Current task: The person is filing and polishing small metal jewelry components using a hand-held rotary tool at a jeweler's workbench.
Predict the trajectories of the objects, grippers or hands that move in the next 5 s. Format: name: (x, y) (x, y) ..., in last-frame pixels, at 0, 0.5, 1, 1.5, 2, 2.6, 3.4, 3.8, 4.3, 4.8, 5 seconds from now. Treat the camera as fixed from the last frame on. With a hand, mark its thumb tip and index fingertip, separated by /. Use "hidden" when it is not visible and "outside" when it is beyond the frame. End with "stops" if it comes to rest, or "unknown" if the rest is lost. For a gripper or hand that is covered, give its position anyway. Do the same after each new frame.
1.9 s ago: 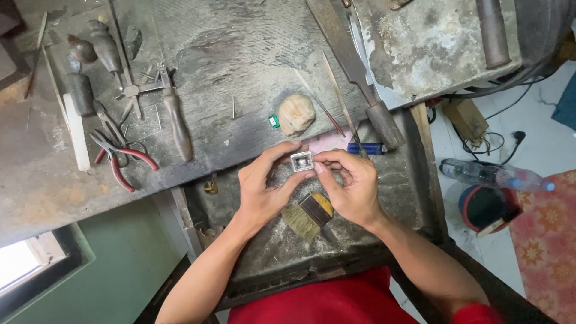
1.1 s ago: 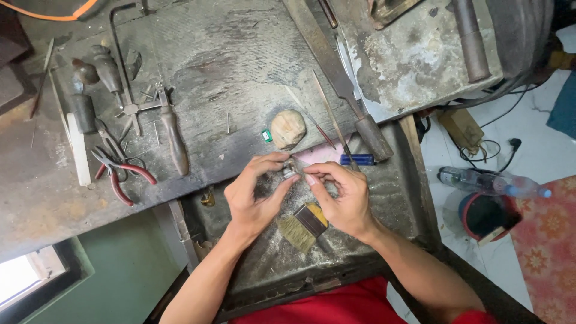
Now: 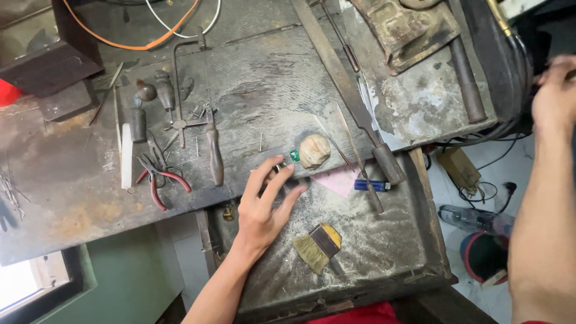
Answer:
silver rotary tool handpiece: hidden (498, 201) (505, 239) (341, 164) (307, 161) (292, 172) (318, 195) (324, 173) (315, 160) stops
T-shaped chuck key: (197, 113) (197, 113) (197, 113) (197, 113) (197, 113) hidden hidden (191, 89) (319, 169) (315, 174) (312, 175)
tapered sanding bit: hidden hidden (451, 270) (286, 173) (287, 175) (286, 181) (303, 205) (294, 192) (285, 175) stops
left hand: (304, 187)/(290, 167) (304, 185)/(293, 171) (312, 191)/(309, 181) (310, 178)/(306, 158) (300, 172)/(294, 173) (300, 175)/(294, 184) (323, 202)/(310, 200) (312, 190)/(297, 191) (301, 176)/(292, 163) (299, 176)/(284, 185) (299, 176)/(285, 183)
right hand: (561, 58)/(548, 67) (542, 166)/(535, 168) (540, 197)/(534, 178) (451, 134)/(450, 135) (308, 155)/(302, 138) (194, 108)/(192, 114) (195, 110)/(183, 98) (197, 88)/(191, 91) (327, 162)/(322, 154) (324, 171)/(322, 162) (319, 172)/(318, 162)

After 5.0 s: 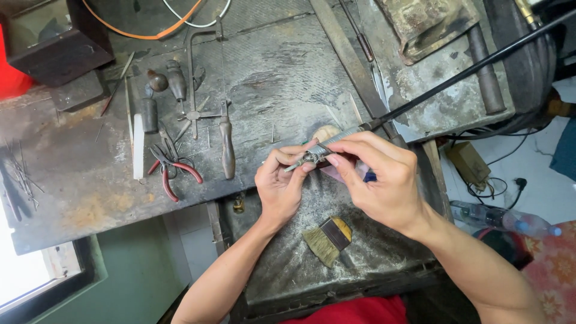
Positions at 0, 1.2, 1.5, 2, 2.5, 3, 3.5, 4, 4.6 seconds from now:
silver rotary tool handpiece: (329, 147) (328, 147) (326, 147) (327, 146) (342, 139) (329, 147) (330, 148) (374, 96) (372, 96)
T-shaped chuck key: (325, 158) (311, 157) (301, 143) (302, 148) (303, 153) (312, 163) (316, 154) hidden hidden
tapered sanding bit: (294, 166) (291, 160) (288, 163) (290, 163) (292, 164) (291, 162) (259, 163) (256, 132) (257, 131)
left hand: (309, 163)/(295, 170) (305, 157)/(295, 166) (304, 158)/(293, 166) (305, 159)/(293, 168) (306, 159)/(295, 167) (303, 158)/(293, 167) (274, 151)/(269, 159) (256, 136)/(244, 132) (146, 169)/(129, 162)
right hand: (332, 156)/(331, 145) (304, 169)/(304, 146) (318, 159)/(297, 144) (313, 161)/(296, 150) (311, 160)/(301, 154) (319, 166)/(306, 158) (323, 154)/(310, 139) (360, 105)/(361, 76) (362, 102)/(361, 78)

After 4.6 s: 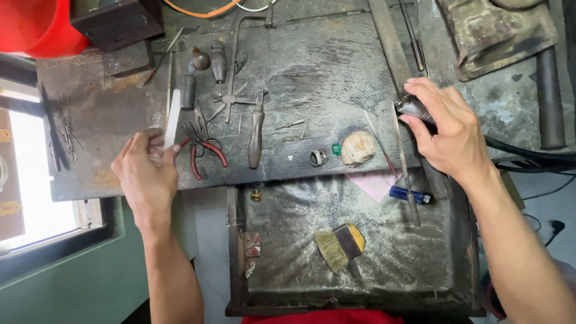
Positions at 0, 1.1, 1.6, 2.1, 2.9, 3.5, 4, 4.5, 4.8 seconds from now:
silver rotary tool handpiece: (416, 109) (415, 108) (417, 109) (415, 109) (419, 106) (396, 216) (395, 217) (440, 116) (412, 105)
T-shaped chuck key: hidden hidden hidden hidden hidden hidden hidden (430, 96) (402, 96)
red-handled pliers: (201, 148) (187, 143) (193, 157) (198, 171) (182, 153) stops
thin metal bur: hidden hidden hidden hidden (280, 162) (352, 204) (350, 202) (285, 160) (277, 149)
left hand: (176, 143)/(162, 134) (205, 131)/(206, 125) (206, 137)/(206, 135) (222, 120)/(221, 118) (280, 162)/(286, 160) (343, 203)/(349, 196) (341, 201)/(348, 194) (287, 165)/(285, 152) (277, 155)/(272, 146)
right hand: (403, 114)/(408, 88) (403, 114)/(408, 86) (402, 112)/(405, 87) (402, 113)/(405, 87) (405, 111)/(409, 86) (372, 219)/(391, 188) (371, 223)/(386, 191) (414, 117)/(439, 83) (398, 109)/(408, 80)

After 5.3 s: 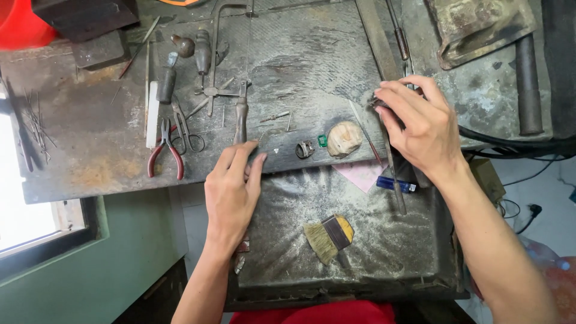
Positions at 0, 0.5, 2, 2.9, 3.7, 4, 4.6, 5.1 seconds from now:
silver rotary tool handpiece: (389, 103) (401, 111) (384, 101) (381, 105) stops
tiny clear zip bag: hidden hidden (282, 192) (284, 184) (277, 159) stops
clear zip bag with red seal: hidden hidden hidden hidden hidden hidden (276, 194) (278, 165)
left hand: (261, 154)/(258, 145) (238, 181)/(234, 179) (273, 192)/(274, 177) (278, 180)/(274, 172) (267, 191)/(255, 173) (255, 184)/(258, 188) (273, 197)/(277, 177) (278, 183)/(277, 162)
right hand: (379, 104)/(376, 93) (380, 100)/(382, 96) (369, 91)/(364, 80) (366, 93)/(360, 85) (364, 94)/(360, 87) stops

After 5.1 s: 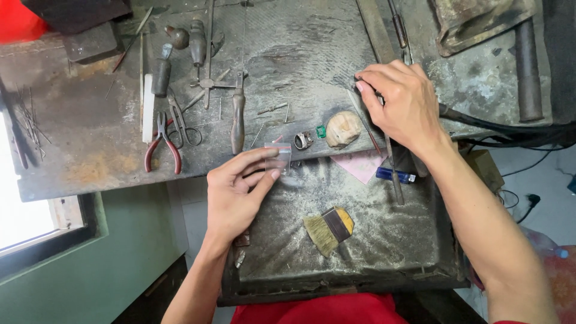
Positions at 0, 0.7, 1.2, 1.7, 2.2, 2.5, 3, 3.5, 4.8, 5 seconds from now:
silver rotary tool handpiece: (378, 97) (375, 97) (373, 96) (347, 94) (403, 95) stops
thin metal bur: (257, 136) (257, 136) (257, 136) (257, 136) (276, 137) (290, 137) (318, 138) (353, 164) hidden hidden
clear zip bag with red seal: (277, 156) (291, 119) (258, 91) (219, 110) (232, 130) (242, 130) (277, 135) (338, 150) (344, 160) (346, 160)
left hand: (278, 173)/(277, 152) (287, 138)/(289, 113) (259, 113)/(254, 87) (226, 132)/(210, 106) (235, 155)/(223, 125) (241, 154)/(233, 123) (286, 156)/(285, 133) (342, 169)/(347, 152) (348, 173)/(355, 159) (350, 173)/(357, 159)
right hand: (362, 83)/(359, 80) (360, 86)/(362, 83) (358, 93)/(357, 77) (328, 102)/(321, 79) (256, 118)/(265, 123) (255, 116)/(264, 120) (336, 147)/(326, 133) (354, 165)/(354, 160) (352, 172)/(349, 160) (348, 172)/(349, 160)

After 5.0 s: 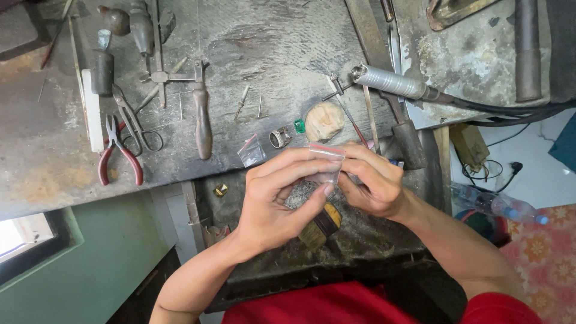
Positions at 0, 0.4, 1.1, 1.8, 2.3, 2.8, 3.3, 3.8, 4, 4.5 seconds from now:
clear zip bag with red seal: (326, 164) (326, 164) (331, 166) (330, 165) (326, 163) (323, 162) (318, 156) stops
left hand: (330, 182)/(337, 166) (332, 182)/(338, 166) (338, 188)/(342, 171) (334, 183)/(341, 169) (333, 181)/(339, 164) (331, 177)/(337, 165) (326, 168)/(333, 158) (321, 169)/(329, 158) (323, 172)/(331, 160) (324, 172)/(332, 159)
right hand: (329, 175)/(330, 161) (331, 177)/(331, 163) (337, 172)/(336, 157) (334, 175)/(335, 160) (335, 173)/(336, 163) (335, 170)/(337, 161) (333, 163)/(334, 160) stops

